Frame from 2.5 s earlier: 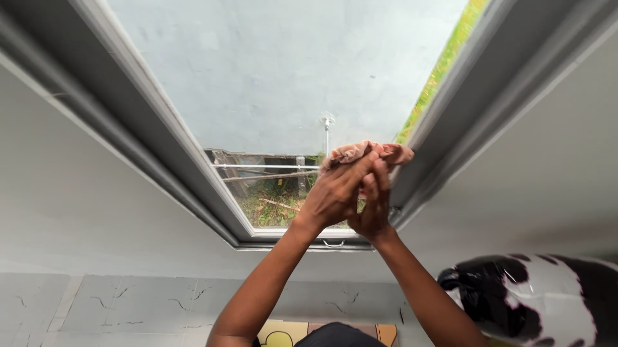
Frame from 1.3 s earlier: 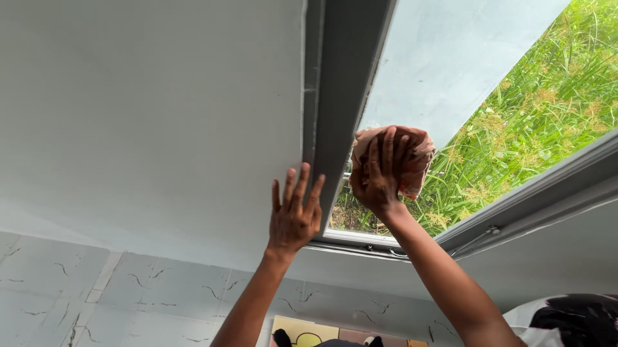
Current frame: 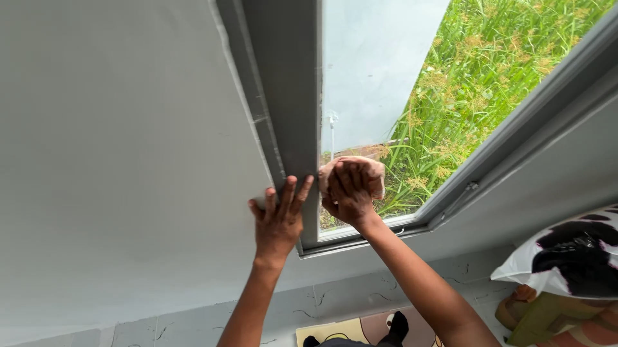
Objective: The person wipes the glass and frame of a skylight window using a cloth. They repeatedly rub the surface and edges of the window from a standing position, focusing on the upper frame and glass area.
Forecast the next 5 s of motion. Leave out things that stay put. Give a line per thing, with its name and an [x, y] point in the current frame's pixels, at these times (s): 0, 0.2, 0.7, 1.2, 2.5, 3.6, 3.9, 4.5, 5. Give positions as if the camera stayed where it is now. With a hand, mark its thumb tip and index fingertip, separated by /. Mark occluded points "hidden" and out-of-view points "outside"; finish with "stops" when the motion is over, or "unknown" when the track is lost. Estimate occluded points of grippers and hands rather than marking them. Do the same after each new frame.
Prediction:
pink cleaning cloth: [355, 173] [350, 174] [405, 153] [453, 124] [442, 143] [347, 170] [343, 185] [340, 178] [338, 184]
left hand: [281, 198]/[312, 180] [299, 199]/[310, 180] [377, 201]/[381, 176] [415, 173]/[421, 146] [355, 226]/[357, 212] [303, 251]/[306, 246] [318, 260]/[323, 249] [360, 210]/[349, 183] [358, 191]/[349, 174]
right hand: [324, 193]/[331, 168] [328, 196]/[323, 177] [380, 173]/[382, 152] [425, 149]/[441, 116] [398, 157]/[444, 128] [319, 186]/[333, 159] [321, 204]/[328, 180] [361, 197]/[351, 177] [457, 164]/[451, 154]

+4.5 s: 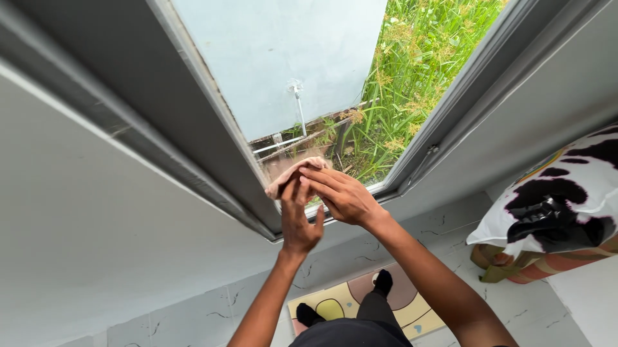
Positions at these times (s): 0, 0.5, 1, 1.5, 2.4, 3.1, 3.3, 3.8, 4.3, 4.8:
pink cleaning cloth: [295, 175] [301, 176] [316, 168] [376, 144] [352, 161] stops
left hand: [321, 204]/[304, 180] [323, 181]/[311, 164] [341, 166]/[340, 150] [407, 146]/[403, 127] [377, 172]/[379, 148] [372, 174]/[378, 150] [372, 175]/[377, 151] [373, 173]/[380, 150] stops
right hand: [317, 193]/[303, 175] [415, 145]/[408, 136] [449, 121]/[447, 108] [448, 123]/[445, 110] [392, 144]/[396, 137] [392, 137]/[396, 136] [398, 135]/[401, 134] [401, 139]/[406, 136] [386, 152]/[392, 146] [384, 153]/[393, 148]

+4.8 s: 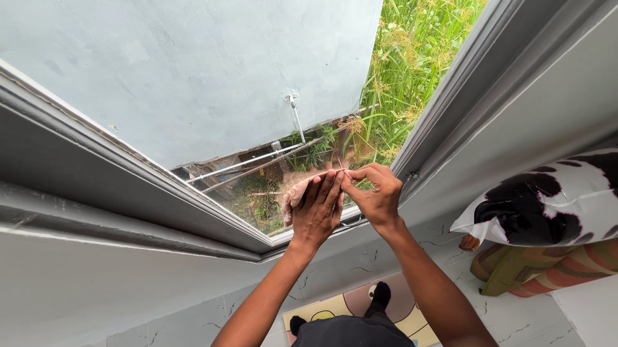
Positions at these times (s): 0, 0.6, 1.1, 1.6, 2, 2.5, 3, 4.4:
pink cleaning cloth: [309, 188] [320, 180] [311, 184] [289, 195] [301, 194] [337, 180] [327, 178] [312, 180]
left hand: [340, 194]/[341, 174] [352, 186]/[354, 165] [336, 194]/[343, 172] [318, 205]/[319, 182] [335, 201]/[333, 178] [368, 187]/[370, 164] [355, 187]/[359, 166] [344, 188]/[346, 167]
right hand: [342, 178]/[351, 172] [356, 166]/[363, 161] [346, 170]/[352, 166] [324, 185]/[330, 181] [338, 181]/[347, 179] [375, 166]/[384, 164] [364, 163]/[371, 160] [349, 165]/[355, 162]

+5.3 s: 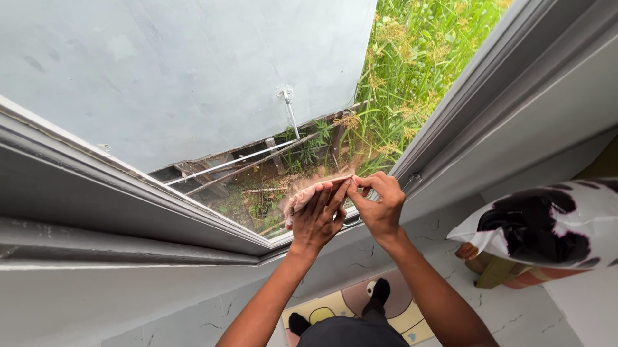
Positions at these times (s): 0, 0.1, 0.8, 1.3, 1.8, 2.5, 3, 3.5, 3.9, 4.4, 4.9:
pink cleaning cloth: [311, 194] [308, 194] [313, 192] [320, 187] [297, 190] [321, 180] [296, 191] [316, 183] [349, 163] [404, 139] [399, 148]
left hand: [338, 201]/[348, 183] [335, 204]/[343, 185] [343, 202]/[348, 181] [352, 192]/[359, 174] [333, 194]/[331, 175] [360, 186]/[362, 164] [333, 195]/[333, 176] [354, 190]/[355, 169] [385, 171]/[390, 146] [441, 126]/[461, 104] [437, 130]/[450, 120]
right hand: [352, 182]/[358, 180] [348, 184]/[354, 181] [351, 181]/[356, 179] [362, 173]/[368, 169] [334, 176]/[342, 172] [364, 165]/[370, 159] [337, 177]/[344, 172] [358, 169]/[366, 163] [399, 148]/[407, 140] [495, 123]/[505, 115] [451, 175]/[454, 170]

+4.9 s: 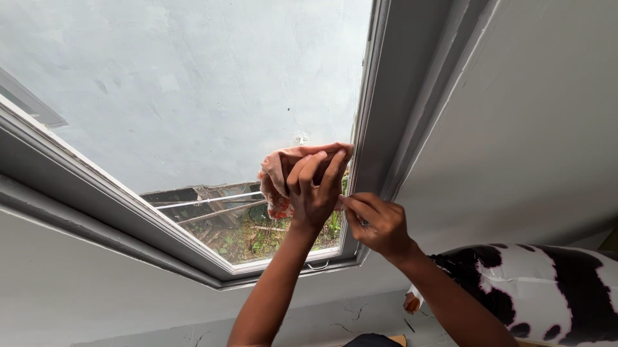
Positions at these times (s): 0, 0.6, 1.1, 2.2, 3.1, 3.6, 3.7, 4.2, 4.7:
pink cleaning cloth: [299, 173] [305, 193] [310, 197] [149, 193] [214, 229] [267, 215] [285, 211] [318, 200] [307, 109]
left hand: [340, 164]/[341, 156] [340, 194]/[337, 179] [278, 232]/[291, 214] [152, 248]/[147, 232] [132, 243]/[126, 225] [130, 238]/[119, 224] [129, 240]/[119, 223] [136, 252]/[133, 237] [223, 262]/[224, 251]
right hand: [345, 204]/[345, 200] [336, 212]/[338, 194] [289, 225]/[307, 193] [124, 213]/[121, 187] [188, 240]/[188, 227] [245, 221]/[248, 204] [266, 213]/[272, 196] [299, 200]/[310, 179] [277, 121]/[295, 72]

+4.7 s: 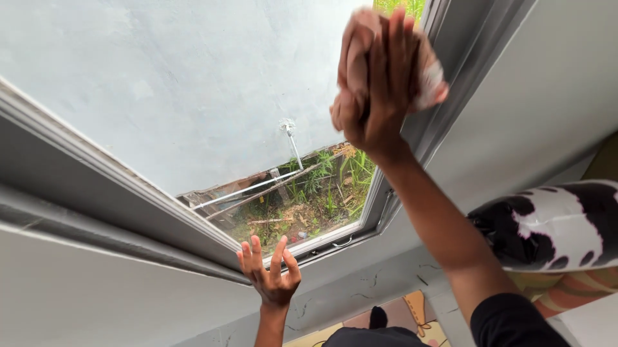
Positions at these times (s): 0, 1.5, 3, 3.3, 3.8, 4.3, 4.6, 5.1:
pink cleaning cloth: [386, 69] [382, 169] [365, 161] [358, 167] [308, 196] [253, 207] [247, 212] [256, 224]
left hand: [284, 250]/[284, 239] [389, 191]/[384, 170] [387, 166]/[391, 152] [374, 176]/[379, 160] [316, 210]/[321, 192] [271, 229]/[257, 210] [264, 238]/[250, 221] [246, 262]/[229, 244]
right hand: [352, 87]/[374, 33] [394, 178]/[388, 162] [394, 160]/[392, 151] [379, 169]/[382, 164] [323, 209]/[324, 194] [268, 220]/[254, 207] [253, 229]/[248, 215] [247, 237]/[239, 224]

